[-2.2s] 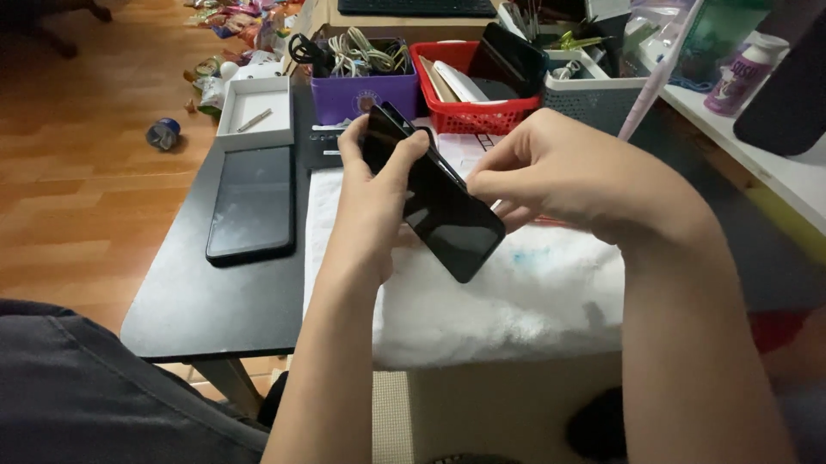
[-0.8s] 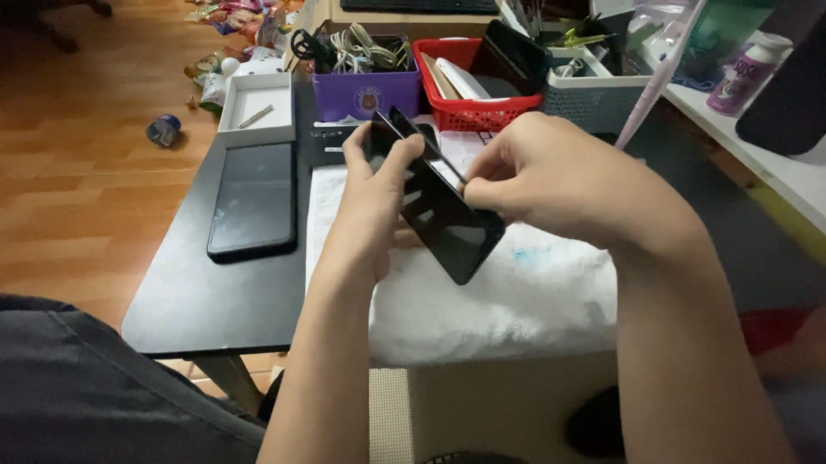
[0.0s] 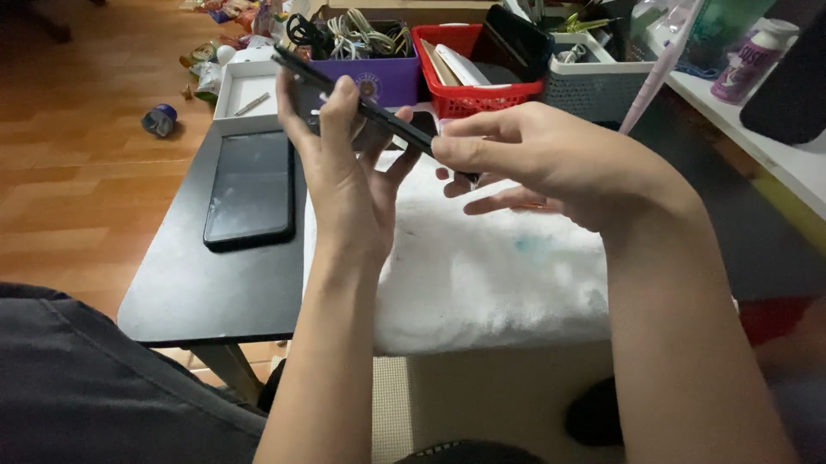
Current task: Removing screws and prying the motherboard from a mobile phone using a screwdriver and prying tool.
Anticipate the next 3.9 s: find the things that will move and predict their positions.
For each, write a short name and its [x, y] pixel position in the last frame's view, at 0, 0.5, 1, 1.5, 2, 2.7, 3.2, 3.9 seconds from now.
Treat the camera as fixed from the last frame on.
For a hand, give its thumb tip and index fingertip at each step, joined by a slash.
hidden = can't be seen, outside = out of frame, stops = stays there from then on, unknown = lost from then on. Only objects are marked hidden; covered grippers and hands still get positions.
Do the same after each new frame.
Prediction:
black phone body with orange flex cables: [368, 122] [405, 175] [430, 190] [425, 198] [428, 206] stops
black phone midframe: [374, 111] [408, 170] [433, 187] [425, 192] [428, 174] [426, 153] [421, 161] [423, 171]
left hand: [344, 86]/[289, 66] [379, 152]/[321, 125] [383, 212]/[355, 158] [382, 231]/[359, 204] [382, 219]/[352, 210] [408, 201]/[387, 184] [407, 217]/[377, 178] [413, 178]/[378, 147]
right hand: [431, 151]/[417, 162] [468, 230]/[453, 150] [501, 229]/[464, 153] [487, 222]/[456, 146] [494, 213]/[468, 147] [494, 182]/[478, 141] [487, 155]/[464, 155] [487, 168]/[465, 161]

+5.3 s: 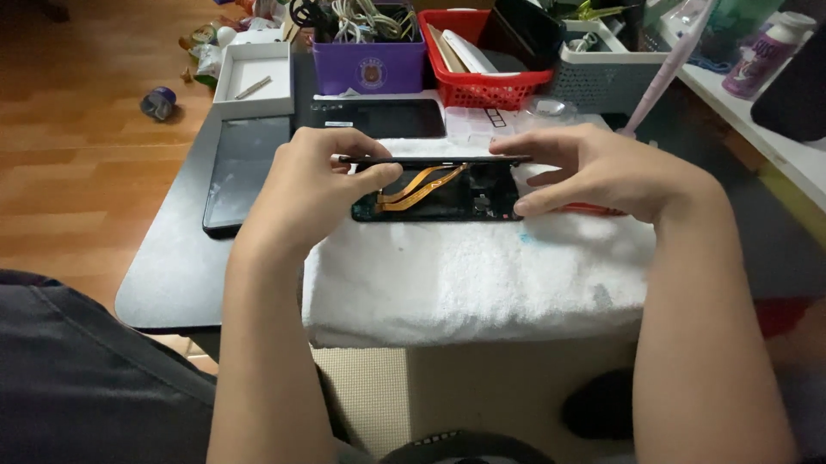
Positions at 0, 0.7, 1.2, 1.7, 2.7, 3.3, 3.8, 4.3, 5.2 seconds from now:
black phone midframe: [432, 160] [435, 153] [435, 148] [435, 131] [432, 137] [425, 139] [422, 135] [409, 128] [405, 145]
phone motherboard with silver shields: hidden [487, 162] [489, 154] [492, 139] [487, 141] [481, 146] [479, 140] [467, 132] [469, 148]
left hand: [397, 166]/[396, 174] [394, 148]/[389, 153] [397, 142]/[391, 145] [393, 129]/[388, 128] [398, 145]/[389, 135] [391, 145]/[383, 133] [386, 141]/[376, 131] [376, 134]/[367, 128] [363, 125]/[362, 123]
right hand: [517, 213]/[487, 152] [522, 200]/[521, 175] [512, 161]/[506, 141] [514, 143]/[506, 134] [497, 159]/[491, 130] [504, 220]/[510, 148] [502, 228]/[500, 162] [500, 220]/[502, 136] [510, 197]/[504, 158]

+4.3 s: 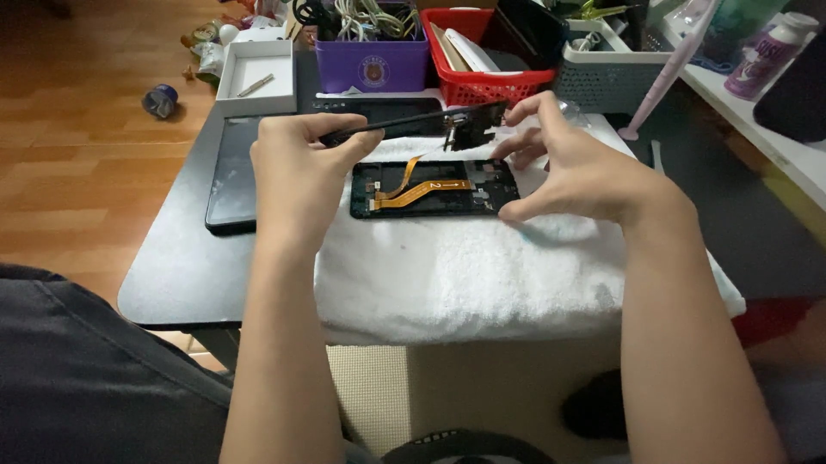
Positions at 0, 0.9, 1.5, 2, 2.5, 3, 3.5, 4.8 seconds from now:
black phone midframe: [413, 125] [408, 142] [408, 142] [408, 145] [407, 144] [408, 148] stops
phone motherboard with silver shields: [471, 129] [473, 145] [475, 139] [474, 142] [472, 144] [472, 147] [475, 145] [476, 152]
right hand: [502, 218]/[506, 133] [513, 195]/[507, 156] [512, 184]/[493, 149] [496, 114]/[495, 103] [486, 113]/[495, 116] [486, 124]/[505, 125] [497, 103]/[499, 120] [502, 108]/[501, 98]

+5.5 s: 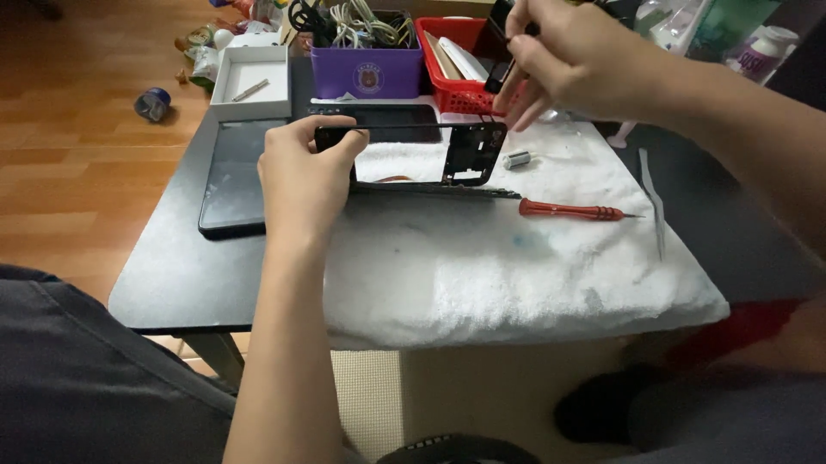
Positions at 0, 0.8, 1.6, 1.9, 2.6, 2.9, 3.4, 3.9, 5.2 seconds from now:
black phone body with orange flex cables: [429, 191] [429, 191] [429, 191] [429, 191] [415, 225] [413, 227] [414, 228] [409, 227] [443, 224]
black phone midframe: [407, 155] [417, 166] [425, 185] [415, 159] [390, 156] [389, 156] [386, 156] [309, 124] [321, 130]
phone motherboard with silver shields: [472, 189] [476, 225] [476, 225] [476, 225] [478, 224] [477, 226] [476, 226] [470, 223] [502, 216]
left hand: [360, 135]/[363, 132] [359, 167]/[373, 172] [384, 203]/[379, 214] [358, 139]/[358, 129] [305, 152]/[318, 129] [310, 158]/[309, 127] [313, 139]/[301, 122] [232, 122]/[226, 114] [287, 136]/[264, 139]
right hand: [511, 47]/[505, 59] [474, 94]/[472, 98] [576, 86]/[576, 86] [525, 211]/[508, 190] [478, 276]/[472, 204] [477, 278]/[473, 209] [476, 276]/[474, 208] [482, 263]/[467, 203] [517, 260]/[478, 195]

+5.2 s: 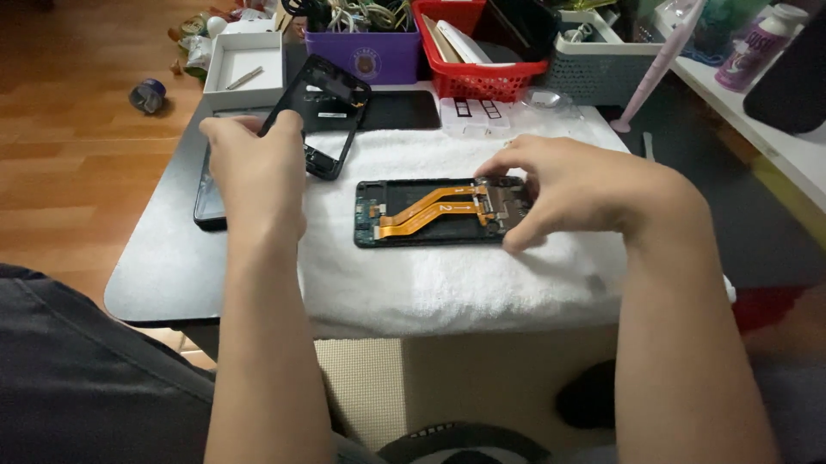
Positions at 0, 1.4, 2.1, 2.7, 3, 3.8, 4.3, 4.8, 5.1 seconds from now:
black phone body with orange flex cables: [444, 213] [472, 205] [477, 196] stops
red screwdriver: hidden [600, 138] [543, 164] [551, 156] [561, 168] [556, 168] [555, 158] [565, 129] [571, 150]
phone motherboard with silver shields: [505, 204] [530, 200] [534, 199] [528, 194] [528, 192] [527, 190] [523, 180] [532, 153] [531, 172]
left hand: [282, 124]/[259, 128] [463, 245]/[445, 135] [486, 231]/[479, 167] [503, 224]/[485, 181] [502, 202]/[475, 158] [486, 194]/[471, 196] [482, 181]/[470, 191] [465, 156]/[459, 173] [473, 166]/[464, 173]
right hand: [520, 249]/[479, 183] [572, 176]/[563, 162] [502, 197]/[530, 174] [525, 192]/[515, 168] [540, 218]/[524, 177] [538, 230]/[528, 181] [535, 200]/[517, 168] [536, 156]/[537, 158] [546, 191]/[549, 172]

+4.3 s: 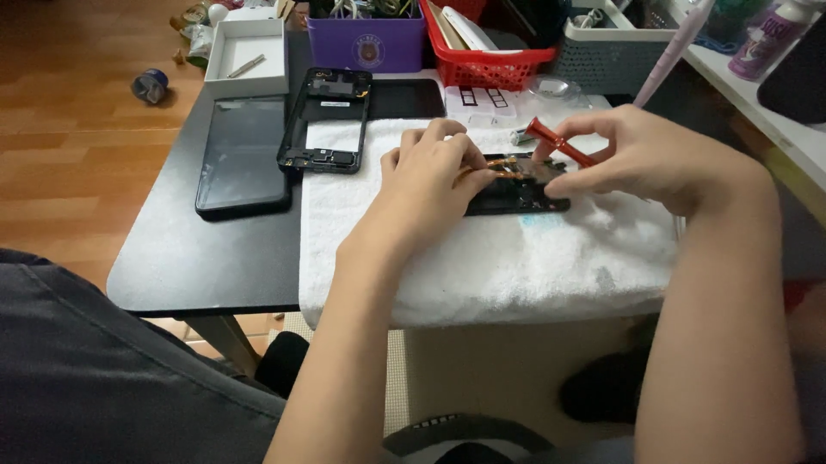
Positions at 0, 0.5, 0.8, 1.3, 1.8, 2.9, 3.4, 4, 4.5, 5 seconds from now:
red screwdriver: [565, 147] [576, 117] [582, 138] [587, 140] [582, 143] [549, 131] [572, 139] [562, 151] stops
phone motherboard with silver shields: [532, 170] [541, 142] [540, 162] [536, 175] [536, 177] [535, 170] [537, 177] stops
left hand: [489, 171]/[477, 181] [473, 145]/[466, 163] [480, 155]/[471, 163] [497, 178]/[485, 167] [509, 179]/[501, 189] [408, 217]/[413, 211] [416, 206]/[417, 216] [419, 207]/[416, 211] [415, 210]/[413, 216] [413, 204]/[410, 214]
right hand: [544, 190]/[526, 158] [545, 145]/[546, 147] [555, 182]/[558, 162] [551, 190]/[589, 169] [548, 185]/[569, 171] [516, 175]/[509, 160] [541, 171]/[534, 160] [534, 180]/[538, 167] stops

